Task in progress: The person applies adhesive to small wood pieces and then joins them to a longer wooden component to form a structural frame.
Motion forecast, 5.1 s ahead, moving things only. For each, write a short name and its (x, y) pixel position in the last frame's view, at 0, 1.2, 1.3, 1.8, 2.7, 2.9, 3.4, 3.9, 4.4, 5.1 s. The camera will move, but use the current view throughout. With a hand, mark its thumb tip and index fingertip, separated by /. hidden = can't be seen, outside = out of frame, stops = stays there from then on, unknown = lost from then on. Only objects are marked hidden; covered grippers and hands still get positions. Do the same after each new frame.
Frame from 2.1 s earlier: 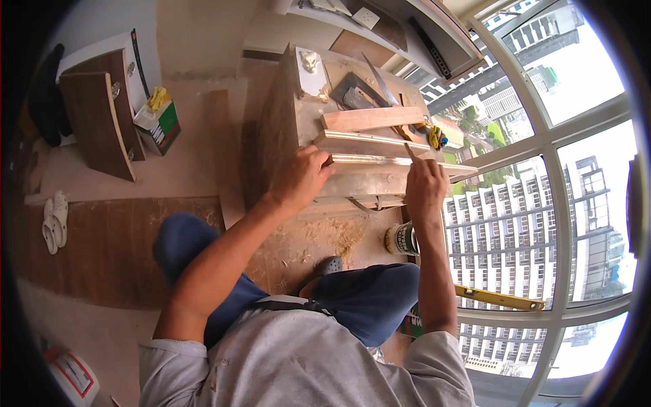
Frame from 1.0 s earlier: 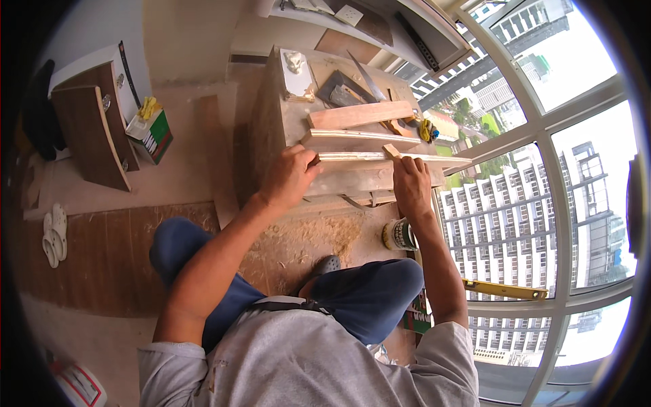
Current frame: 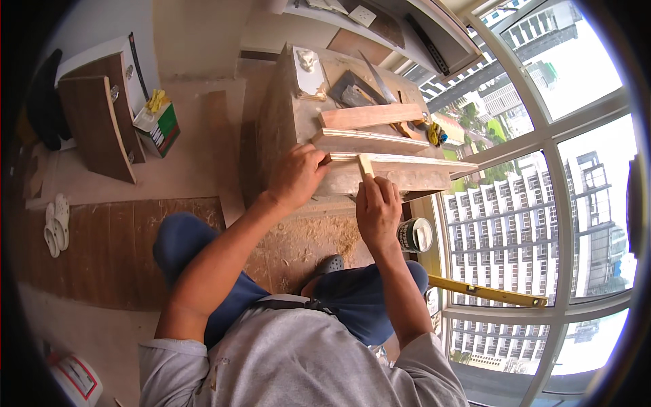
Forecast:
small wooden glue spreader stick: (366, 168) (324, 62) (318, 63) (317, 56) (335, 55) (336, 58) (316, 66) (348, 63) (392, 158) (370, 163)
left hand: (327, 165)/(322, 159) (309, 136)/(308, 123) (309, 135)/(308, 122) (304, 135)/(303, 121) (303, 120)/(303, 101) (297, 125)/(296, 105) (297, 130)/(294, 109) (297, 139)/(296, 118) (331, 173)/(327, 150) (329, 165)/(323, 158)
right hand: (367, 181)/(370, 172) (330, 62)/(330, 63) (326, 62)/(327, 64) (326, 54)/(328, 55) (343, 53)/(343, 53) (343, 55)/(344, 56) (323, 61)/(324, 60) (357, 56)/(351, 59) (401, 157)/(398, 152) (381, 177)/(377, 168)

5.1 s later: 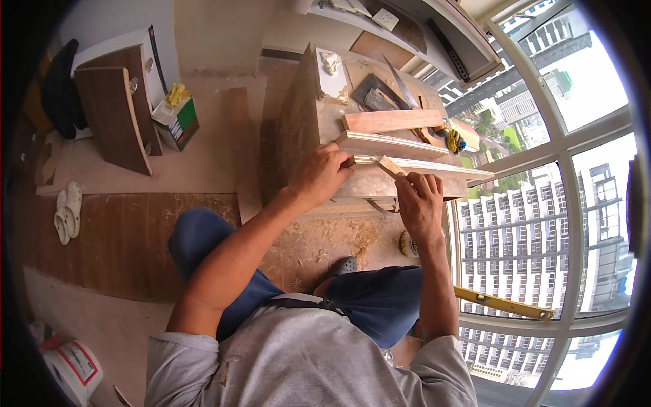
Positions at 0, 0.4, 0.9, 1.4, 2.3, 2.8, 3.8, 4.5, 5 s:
small wooden glue spreader stick: (392, 169) (407, 168) (410, 178) (392, 174) (371, 170) (376, 170) (403, 166) (370, 157) (384, 162)
right hand: (401, 182)/(398, 174) (412, 182)/(411, 172) (416, 178)/(412, 178) (391, 188)/(392, 181) (380, 178)/(384, 173) (379, 182)/(381, 177) (408, 171)/(408, 168) (380, 174)/(377, 170) (389, 170)/(390, 168)

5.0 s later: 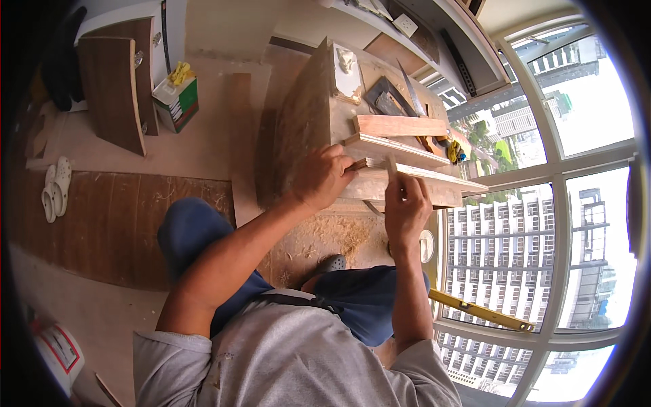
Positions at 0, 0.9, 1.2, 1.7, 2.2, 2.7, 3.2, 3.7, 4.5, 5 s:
small wooden glue spreader stick: (392, 168) (420, 168) (418, 178) (430, 176) (436, 178) (448, 178) (450, 182) (458, 181) (457, 180) (457, 187)
right hand: (396, 176)/(397, 174) (422, 182)/(422, 174) (421, 182)/(423, 179) (430, 183)/(433, 181) (437, 184)/(438, 182) (448, 184)/(451, 183) (449, 189)/(450, 189) (456, 187)/(459, 185) (460, 186)/(462, 186) (452, 194)/(454, 194)

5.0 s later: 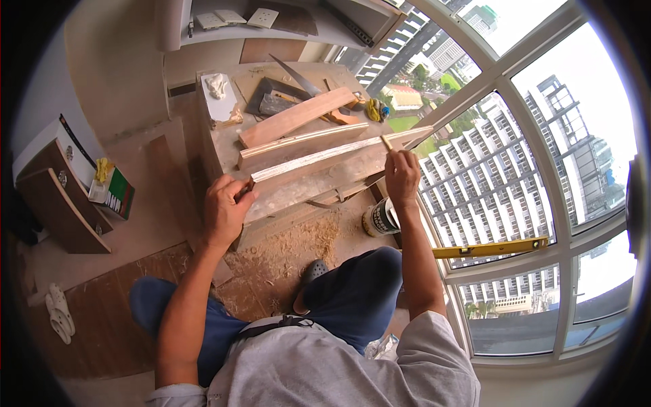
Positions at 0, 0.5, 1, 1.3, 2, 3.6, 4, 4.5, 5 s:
small wooden glue spreader stick: (388, 144) (390, 145) (391, 138) (386, 149) (393, 137) (320, 147) (262, 75) (237, 69) (242, 81)
left hand: (254, 191)/(249, 184) (255, 192)/(249, 184) (254, 192)/(248, 185) (256, 191)/(250, 184) (253, 192)/(248, 183) (259, 191)/(253, 181) (261, 191)/(255, 183) (263, 194)/(258, 188) (265, 194)/(261, 188)
right hand: (386, 155)/(387, 154) (390, 154)/(392, 152) (393, 148)/(394, 146) (387, 158)/(387, 156) (392, 145)/(395, 145) (335, 155)/(336, 149) (274, 71)/(276, 74) (249, 69)/(250, 66) (256, 78)/(255, 72)

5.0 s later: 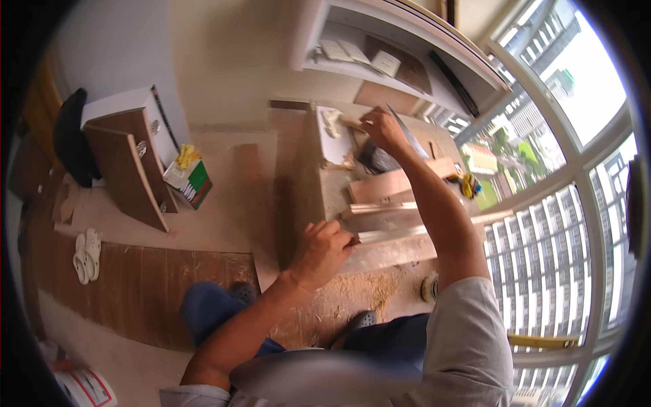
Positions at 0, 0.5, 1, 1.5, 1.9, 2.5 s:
short pinkish wood strip: (399, 182) (399, 182) (406, 173) (430, 166) (435, 199) (399, 201)
left hand: (352, 246)/(351, 240) (326, 233)/(325, 219) (386, 183)/(372, 162) (401, 175)/(388, 155) (421, 213)/(409, 183) (362, 223)/(361, 183)
right hand: (363, 123)/(362, 117) (478, 182)/(477, 176) (481, 229)/(480, 225) (487, 229)/(486, 223) (438, 212)/(441, 177) (430, 213)/(428, 182)

